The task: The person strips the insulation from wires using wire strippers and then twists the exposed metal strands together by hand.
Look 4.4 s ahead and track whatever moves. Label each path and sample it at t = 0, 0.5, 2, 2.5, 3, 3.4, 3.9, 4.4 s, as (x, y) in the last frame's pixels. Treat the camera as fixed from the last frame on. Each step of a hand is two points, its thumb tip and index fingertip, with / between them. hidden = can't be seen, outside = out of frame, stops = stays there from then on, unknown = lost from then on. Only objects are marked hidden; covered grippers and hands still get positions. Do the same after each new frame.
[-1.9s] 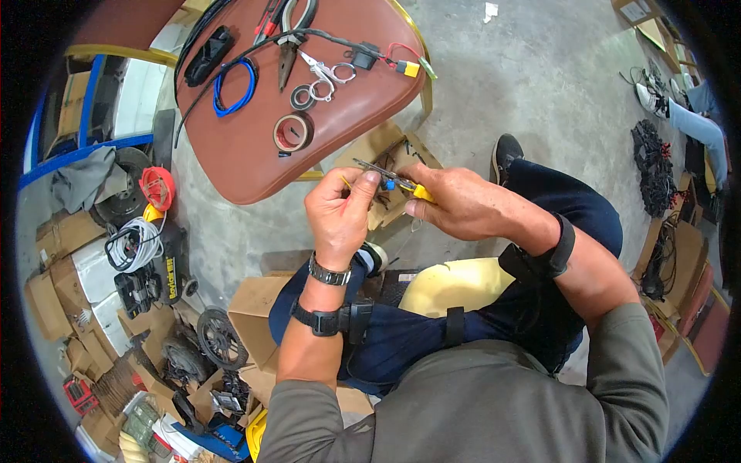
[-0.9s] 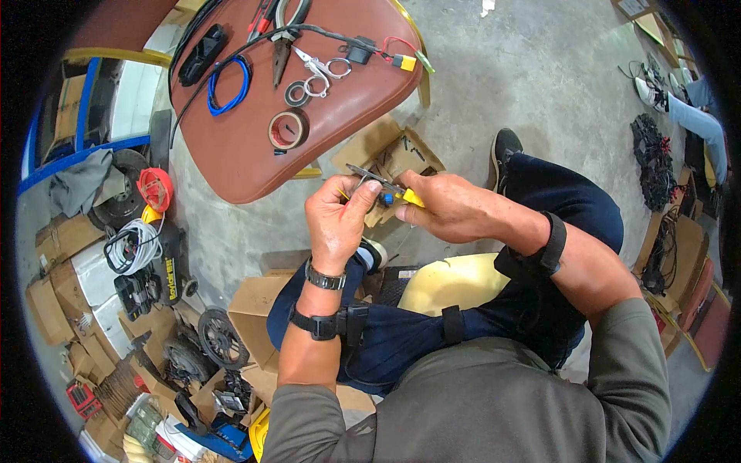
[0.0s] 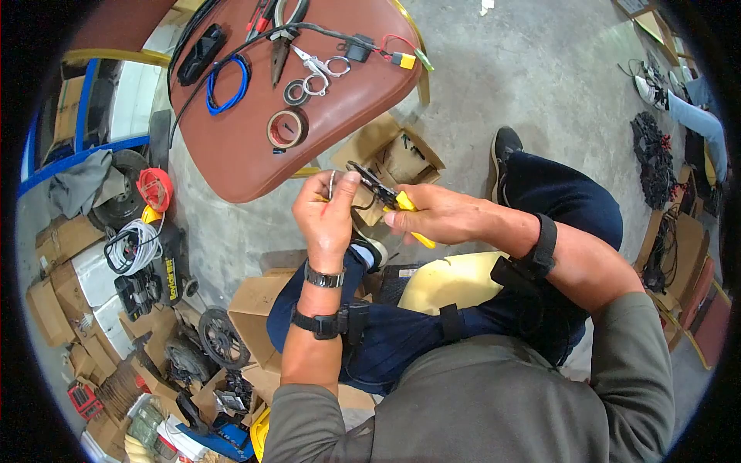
yellow-handled wire strippers: (389, 198) (393, 177) (423, 130) (428, 167) (417, 169) (413, 169) (407, 164) (406, 165)
short cable with red, yellow and white wires: (345, 197) (341, 194) (375, 164) (364, 158) (376, 162) (377, 168) (377, 176) (375, 178)
left hand: (348, 173)/(345, 179) (345, 173)/(342, 163) (377, 168)/(383, 160) (366, 162)/(367, 152) (380, 168)/(377, 160) (380, 171)/(377, 165) (386, 176)/(377, 161) (384, 178)/(375, 162)
right hand: (387, 221)/(400, 224) (385, 205)/(392, 198) (427, 161)/(418, 149) (440, 201)/(426, 164) (431, 198)/(415, 159) (436, 187)/(411, 144) (444, 166)/(413, 128) (440, 164)/(407, 126)

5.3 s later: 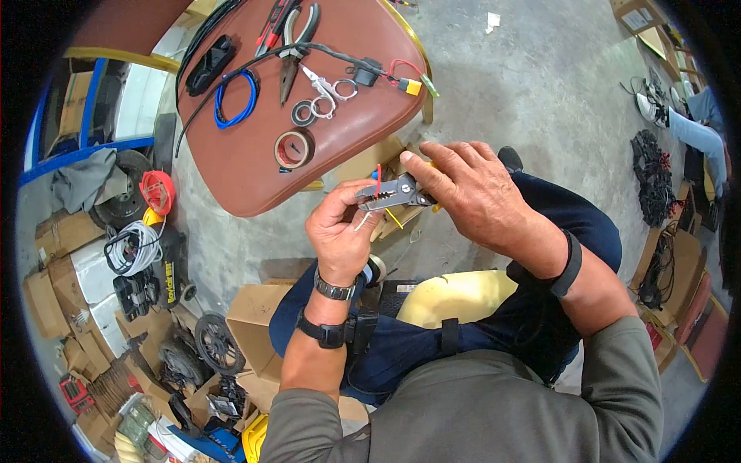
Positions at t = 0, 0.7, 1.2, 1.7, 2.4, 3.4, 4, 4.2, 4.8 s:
yellow-handled wire strippers: (409, 190) (408, 190) (406, 189) (405, 190) (406, 191) (397, 180) stops
short cable with red, yellow and white wires: (374, 205) (373, 204) (373, 203) (372, 203) (372, 204) (360, 187) stops

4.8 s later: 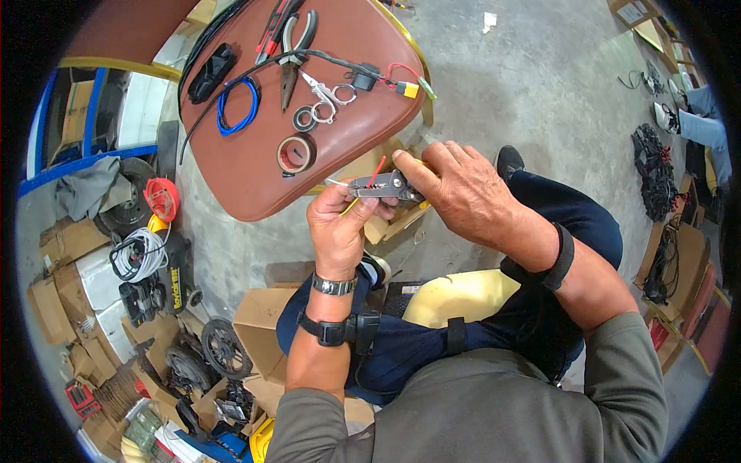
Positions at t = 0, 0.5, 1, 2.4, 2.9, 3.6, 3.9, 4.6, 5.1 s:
yellow-handled wire strippers: (399, 185) (400, 188) (400, 190) (401, 192) (409, 200) (408, 198) stops
short cable with red, yellow and white wires: (362, 193) (363, 196) (362, 199) (364, 204) (374, 214) (374, 207) (377, 205) (379, 210) (372, 200)
left hand: (374, 194)/(377, 183) (372, 200)/(376, 190) (369, 202)/(377, 194) (368, 209)/(378, 200) (373, 225)/(385, 206) (372, 214)/(383, 203) (370, 213)/(384, 205) (363, 215)/(380, 199) (370, 203)/(381, 196)
right hand: (430, 188)/(406, 156) (428, 188)/(406, 163) (428, 189)/(414, 168) (425, 186)/(399, 162) (423, 186)/(397, 163) (422, 197)/(399, 167) (420, 194)/(397, 163) (418, 189)/(400, 169) (424, 197)/(409, 178)

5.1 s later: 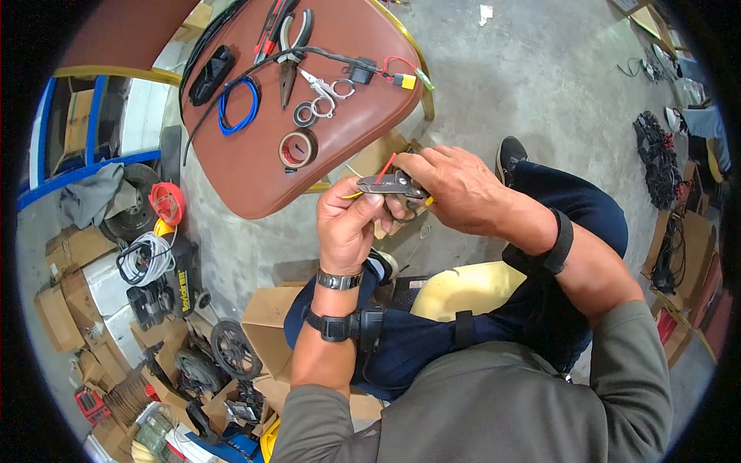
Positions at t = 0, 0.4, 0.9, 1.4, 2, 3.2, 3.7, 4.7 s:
yellow-handled wire strippers: (406, 184) (410, 182) (416, 174) (416, 177) (421, 192) (415, 197) (417, 187) (440, 188)
short cable with red, yellow and white wires: (374, 191) (377, 186) (383, 182) (382, 180) (386, 183) (381, 187) (380, 177) (407, 180)
left hand: (372, 194)/(383, 187) (386, 187)/(387, 182) (392, 179)/(391, 176) (396, 179)/(403, 171) (395, 181)/(393, 187) (400, 189)/(379, 204) (388, 185)/(387, 186) (412, 188)/(400, 187)
right hand: (426, 187)/(410, 168) (435, 190)/(414, 162) (441, 175)/(435, 163) (443, 181)/(433, 165) (419, 212)/(432, 195) (417, 217)/(427, 201) (415, 211)/(426, 196) (454, 209)/(446, 180)

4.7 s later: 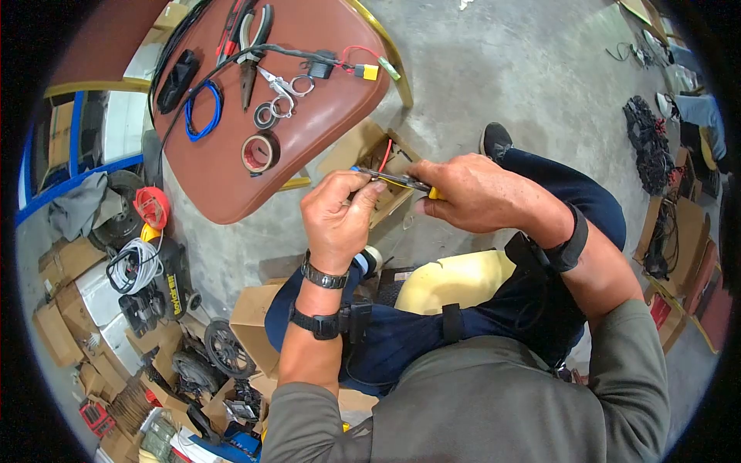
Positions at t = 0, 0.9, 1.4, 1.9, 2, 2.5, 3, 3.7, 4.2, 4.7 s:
yellow-handled wire strippers: (412, 184) (408, 183) (400, 183) (398, 184) (396, 184) (390, 175) (391, 175) (390, 176) (392, 181) (391, 185)
short cable with red, yellow and white wires: (375, 177) (368, 172) (364, 173) (361, 174) (362, 174) (363, 183) (363, 184) (361, 182) (357, 177) (353, 182)
left hand: (381, 185)/(368, 186) (371, 178)/(365, 177) (370, 178)/(364, 177) (367, 179)/(364, 178) (368, 180)/(364, 179) (372, 186)/(365, 175) (372, 188)/(363, 175) (370, 185)/(362, 176) (378, 182)/(362, 184) (381, 185)/(353, 194)
right hand: (427, 206)/(419, 175) (409, 208)/(413, 189) (399, 210)/(403, 186) (396, 209)/(402, 188) (396, 209)/(401, 186) (420, 187)/(395, 147) (417, 176)/(396, 142) (420, 186)/(396, 154) (398, 201)/(406, 182) (392, 209)/(403, 195)

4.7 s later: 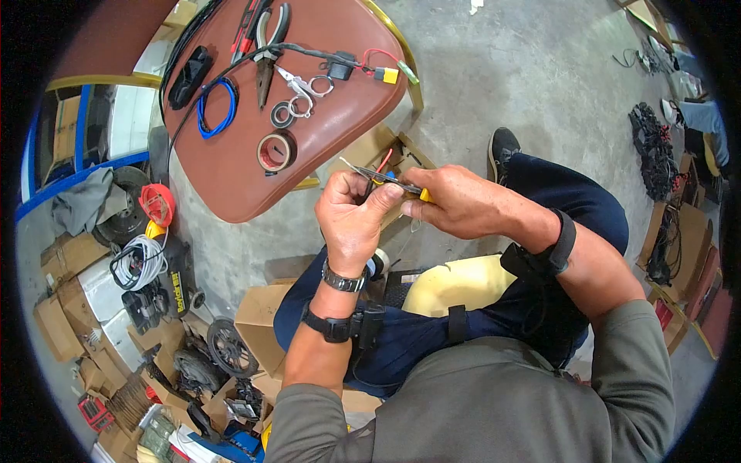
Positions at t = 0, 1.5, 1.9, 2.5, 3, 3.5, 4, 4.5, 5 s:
yellow-handled wire strippers: (406, 188) (406, 189) (418, 213) (421, 216) (436, 180) (415, 164) (417, 160) (423, 169) (421, 169)
short cable with red, yellow and white wires: (369, 184) (323, 206) (363, 215) (353, 220) (364, 209) (369, 184) (363, 175) (359, 167) (357, 169)
left hand: (398, 187)/(369, 195) (343, 172)/(347, 195) (397, 204)/(400, 196) (384, 206)/(379, 215) (384, 210)/(385, 196) (375, 187)/(375, 170) (368, 179)/(366, 164) (364, 173)/(357, 165) (363, 174)/(357, 168)
right hand: (407, 211)/(418, 198) (412, 208)/(420, 187) (435, 221)/(433, 204) (445, 225)/(433, 204) (441, 200)/(442, 176) (409, 191)/(409, 165) (411, 188)/(412, 166) (414, 194)/(412, 178) (414, 195)/(414, 177)

